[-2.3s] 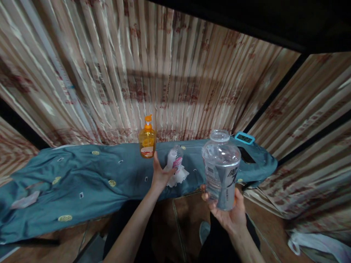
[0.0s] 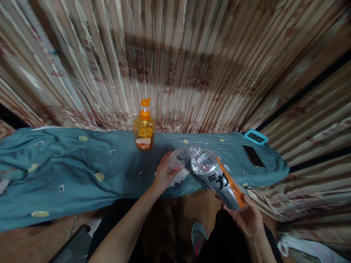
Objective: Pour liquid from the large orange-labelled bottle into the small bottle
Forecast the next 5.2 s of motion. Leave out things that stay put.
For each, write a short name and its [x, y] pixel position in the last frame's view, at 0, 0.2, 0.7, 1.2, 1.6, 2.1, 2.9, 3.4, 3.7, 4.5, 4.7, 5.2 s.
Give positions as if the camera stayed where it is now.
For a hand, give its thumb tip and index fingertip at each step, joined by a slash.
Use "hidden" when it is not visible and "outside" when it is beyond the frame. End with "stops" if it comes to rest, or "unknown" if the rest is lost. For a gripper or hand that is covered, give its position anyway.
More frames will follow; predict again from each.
right hand: [241, 194]/[231, 184] [244, 195]/[233, 184] [246, 197]/[238, 185] [249, 200]/[240, 182] [250, 198]/[240, 182] [251, 198]/[242, 180] [254, 199]/[242, 184] [255, 200]/[245, 185] [255, 200]/[244, 183] [252, 198]/[243, 180] stops

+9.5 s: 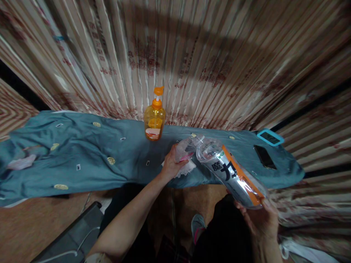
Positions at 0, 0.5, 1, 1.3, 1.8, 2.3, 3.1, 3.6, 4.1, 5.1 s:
right hand: [261, 196]/[248, 179] [261, 197]/[251, 181] [260, 196]/[249, 179] [261, 197]/[251, 181] stops

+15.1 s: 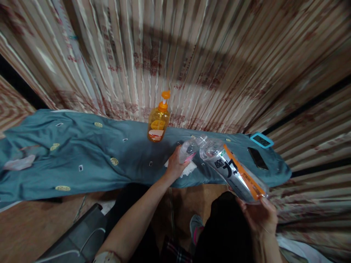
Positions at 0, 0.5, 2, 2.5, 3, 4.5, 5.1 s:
right hand: [258, 194]/[251, 180] [258, 194]/[250, 181] [254, 190]/[239, 177] [259, 193]/[243, 179] [258, 194]/[243, 180] [263, 194]/[250, 181] [262, 197]/[253, 181]

